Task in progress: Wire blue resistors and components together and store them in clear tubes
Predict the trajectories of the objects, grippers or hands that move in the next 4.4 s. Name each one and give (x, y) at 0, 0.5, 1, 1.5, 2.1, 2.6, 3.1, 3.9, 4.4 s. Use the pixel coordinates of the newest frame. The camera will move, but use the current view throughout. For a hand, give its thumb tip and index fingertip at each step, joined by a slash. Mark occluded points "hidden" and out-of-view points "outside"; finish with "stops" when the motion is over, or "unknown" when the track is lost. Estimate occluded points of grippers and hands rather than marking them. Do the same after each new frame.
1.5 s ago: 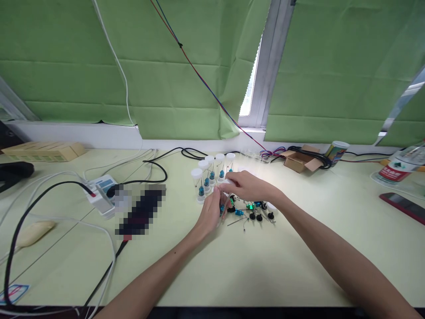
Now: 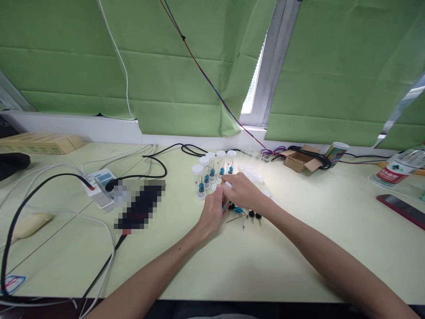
clear tube with blue components: (224, 203) (224, 203) (224, 203) (222, 201) (219, 201) (243, 170) (239, 173) stops
white tube cap: (228, 184) (227, 184) (227, 182) (227, 181) (223, 181) (247, 155) (242, 159) (241, 156) (241, 156)
left hand: (220, 186)/(222, 211) (221, 186)/(222, 213) (219, 186)/(221, 213) (215, 181)/(223, 207) (210, 179)/(229, 197) (233, 198)/(231, 210) (236, 207)/(228, 216) (235, 205)/(227, 216) (226, 196)/(230, 195)
right hand: (225, 186)/(233, 189) (225, 184)/(232, 191) (225, 184)/(229, 195) (219, 181)/(229, 191) (218, 190)/(209, 183) (241, 162)/(241, 154) (239, 165)/(238, 157) (240, 160)/(239, 149) (241, 185)/(242, 193)

